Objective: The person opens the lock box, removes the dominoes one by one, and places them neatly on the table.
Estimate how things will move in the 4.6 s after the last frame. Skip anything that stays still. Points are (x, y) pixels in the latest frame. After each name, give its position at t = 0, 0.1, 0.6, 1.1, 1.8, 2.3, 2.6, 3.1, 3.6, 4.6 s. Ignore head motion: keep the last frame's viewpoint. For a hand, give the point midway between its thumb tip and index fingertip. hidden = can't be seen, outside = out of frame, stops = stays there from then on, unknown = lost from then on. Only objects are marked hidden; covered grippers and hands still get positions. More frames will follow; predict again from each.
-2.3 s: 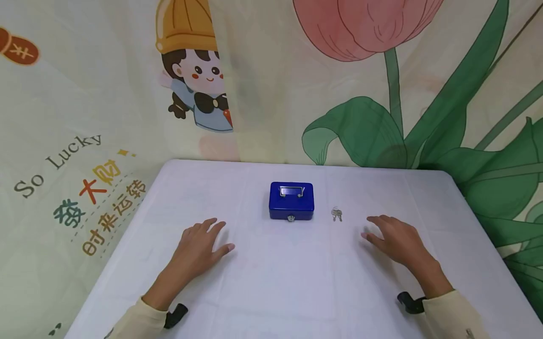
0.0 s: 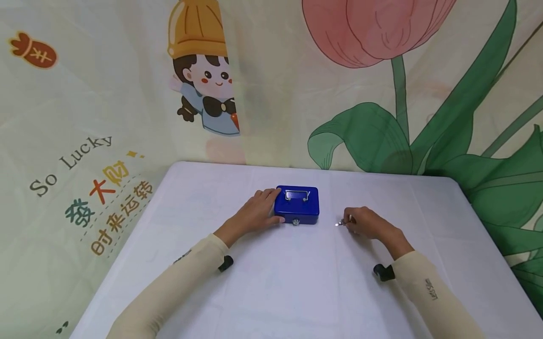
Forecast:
silver keys on a ring: (342, 222) (341, 223) (345, 225) (343, 224) (316, 227) (303, 227) (300, 226) (299, 227) (298, 231) (294, 232)
right hand: (330, 225) (330, 226) (333, 228) (330, 228) (302, 232) (289, 232) (287, 230) (286, 231) (284, 236) (277, 237)

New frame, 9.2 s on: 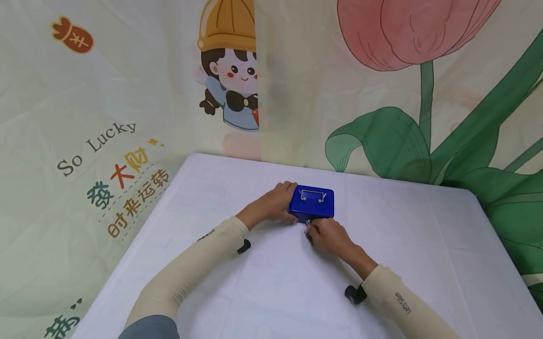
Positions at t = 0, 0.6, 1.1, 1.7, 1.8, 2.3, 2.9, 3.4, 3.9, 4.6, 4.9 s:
right hand: (295, 230) (298, 231) (298, 232) (303, 228) (307, 224) (311, 208) (312, 206) stops

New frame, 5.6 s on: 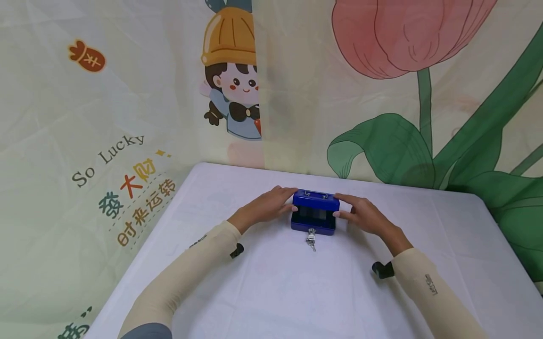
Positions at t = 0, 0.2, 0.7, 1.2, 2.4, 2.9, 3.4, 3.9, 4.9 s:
left hand: (283, 198) (282, 197) (281, 193) (282, 189) (284, 189) (283, 193) (281, 200) (289, 209) (286, 212)
right hand: (318, 205) (319, 203) (319, 199) (319, 196) (318, 194) (320, 194) (326, 195) (304, 206) (289, 212)

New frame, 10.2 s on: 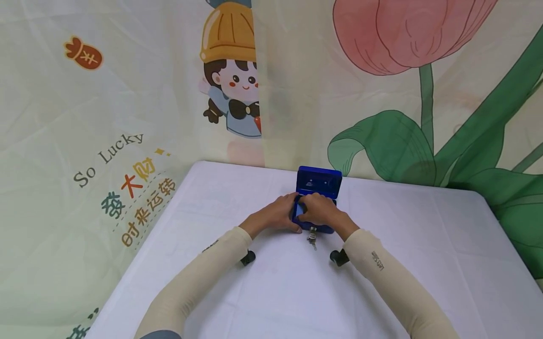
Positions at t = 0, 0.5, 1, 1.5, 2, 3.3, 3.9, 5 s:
light blue domino: (300, 210) (301, 211) (304, 210) (311, 211) (315, 210) (331, 211) (341, 211) (349, 217)
right hand: (284, 211) (285, 212) (288, 210) (295, 212) (299, 213) (314, 213) (324, 213) (332, 218)

